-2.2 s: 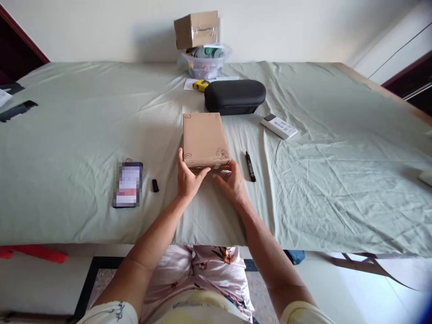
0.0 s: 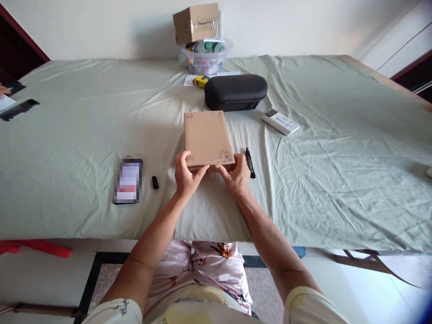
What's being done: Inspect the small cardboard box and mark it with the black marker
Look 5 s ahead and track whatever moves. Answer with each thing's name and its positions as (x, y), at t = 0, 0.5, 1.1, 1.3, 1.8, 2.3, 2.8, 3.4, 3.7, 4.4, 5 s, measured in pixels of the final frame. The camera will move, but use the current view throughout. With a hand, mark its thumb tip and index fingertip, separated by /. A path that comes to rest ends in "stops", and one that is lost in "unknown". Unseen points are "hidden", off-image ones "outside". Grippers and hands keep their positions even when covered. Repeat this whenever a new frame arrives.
small cardboard box with marked corners: (208, 140) (206, 141) (201, 136) (205, 136) (214, 137) (209, 136) (212, 134) (210, 136) (210, 138) (220, 141) (226, 146)
left hand: (208, 164)/(189, 151) (206, 163)/(186, 152) (193, 159)/(178, 152) (191, 159)/(180, 153) (203, 165)/(194, 162) (193, 159)/(191, 155) (196, 159)/(193, 155) (205, 165)/(183, 148) (216, 169)/(177, 148) (210, 171)/(183, 144) (218, 184)/(198, 151)
right hand: (214, 165)/(227, 160) (219, 164)/(225, 161) (227, 159)/(225, 149) (232, 159)/(229, 147) (237, 159)/(234, 145) (216, 169)/(218, 166) (220, 166)/(224, 164) (212, 171)/(216, 171) (207, 174)/(211, 174) (232, 165)/(237, 153) (210, 180)/(210, 164)

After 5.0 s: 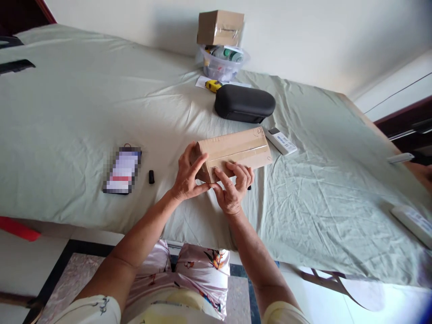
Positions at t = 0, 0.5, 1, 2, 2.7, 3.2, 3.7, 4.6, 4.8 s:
small cardboard box with marked corners: (233, 154) (228, 155) (220, 154) (217, 142) (216, 141) (217, 139) (215, 147) (212, 141) (212, 143)
left hand: (217, 189)/(204, 153) (208, 183)/(203, 155) (192, 163)/(183, 136) (199, 165)/(184, 157) (206, 164)/(184, 154) (192, 157)/(182, 152) (182, 154)/(183, 155) (190, 160)/(176, 147) (203, 163)/(175, 144)
right hand: (210, 184)/(213, 168) (251, 172)/(257, 157) (254, 165)/(246, 163) (220, 170)/(234, 162) (216, 167)/(234, 161) (238, 165)/(240, 158) (244, 164)/(241, 158) (227, 171)/(229, 169) (220, 169)/(233, 166)

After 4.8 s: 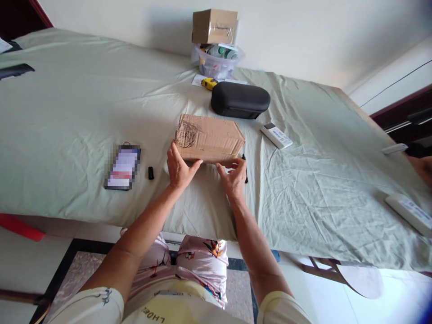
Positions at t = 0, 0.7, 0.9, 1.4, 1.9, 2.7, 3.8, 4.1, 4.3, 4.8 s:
left hand: (201, 159)/(173, 141) (205, 161)/(174, 141) (202, 157)/(175, 138) (184, 153)/(175, 138) (179, 152)/(177, 146) (181, 158)/(178, 152) (181, 156)/(177, 148) (193, 159)/(174, 142) (197, 160)/(173, 139) (199, 161)/(174, 140)
right hand: (217, 163)/(230, 161) (212, 161)/(233, 159) (220, 161)/(234, 157) (249, 161)/(244, 157) (238, 158)/(236, 160) (225, 167)/(227, 167) (226, 166)/(229, 165) (227, 164)/(231, 161) (225, 164)/(230, 160) (217, 164)/(231, 159)

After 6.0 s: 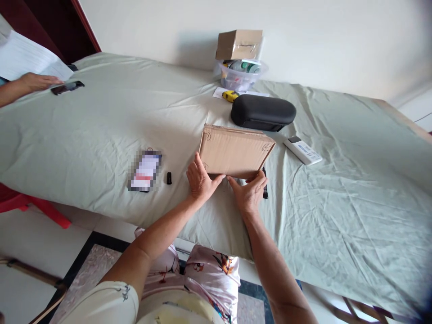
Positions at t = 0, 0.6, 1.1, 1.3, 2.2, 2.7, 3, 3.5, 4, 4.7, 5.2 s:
small cardboard box with marked corners: (235, 152) (232, 148) (230, 156) (227, 158) (226, 157) (228, 156) (227, 156) (230, 159) stops
left hand: (223, 173)/(195, 152) (215, 165)/(195, 149) (199, 160)/(195, 150) (198, 159)/(191, 149) (212, 163)/(193, 157) (222, 169)/(194, 155) (214, 165)/(194, 154) (213, 165)/(196, 158) (223, 168)/(196, 155) stops
right hand: (227, 176)/(254, 169) (251, 172)/(255, 167) (258, 172)/(261, 170) (251, 175)/(252, 173) (239, 171)/(253, 168) (235, 169)/(252, 166) (249, 171)/(251, 167) (241, 172)/(255, 169) (236, 171)/(254, 169) (235, 171)/(254, 168) (233, 170)/(254, 166)

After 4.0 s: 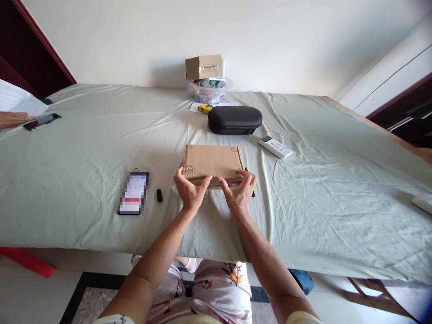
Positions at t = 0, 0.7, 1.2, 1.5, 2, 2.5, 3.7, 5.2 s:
left hand: (208, 176)/(182, 167) (208, 176)/(181, 168) (211, 177)/(183, 170) (203, 175)/(182, 169) (181, 168)/(179, 168) (190, 183)/(182, 171) (200, 179)/(183, 167) (199, 174)/(181, 165)
right hand: (220, 176)/(236, 172) (220, 177)/(236, 171) (218, 176)/(236, 170) (226, 175)/(236, 170) (232, 176)/(235, 173) (230, 185)/(231, 183) (228, 183)/(233, 181) (241, 176)/(239, 172)

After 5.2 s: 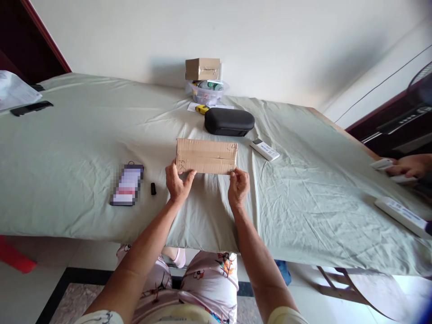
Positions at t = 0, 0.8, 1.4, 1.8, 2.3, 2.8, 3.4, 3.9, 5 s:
small cardboard box with marked corners: (207, 157) (207, 158) (206, 164) (202, 161) (198, 158) (201, 158) (207, 158) (207, 159) (210, 156)
left hand: (194, 169)/(176, 159) (203, 173)/(176, 162) (182, 169)/(174, 162) (175, 168)/(172, 164) (173, 172)/(171, 167) (173, 171)/(173, 168) (178, 176)/(175, 172) (177, 176)/(175, 171) (177, 171)/(178, 171)
right hand: (232, 172)/(231, 169) (220, 173)/(232, 167) (234, 174)/(232, 169) (224, 174)/(225, 174) (217, 182)/(220, 182) (217, 181)/(221, 181) (219, 184)/(223, 182) (220, 184)/(222, 181) (223, 180)/(225, 178)

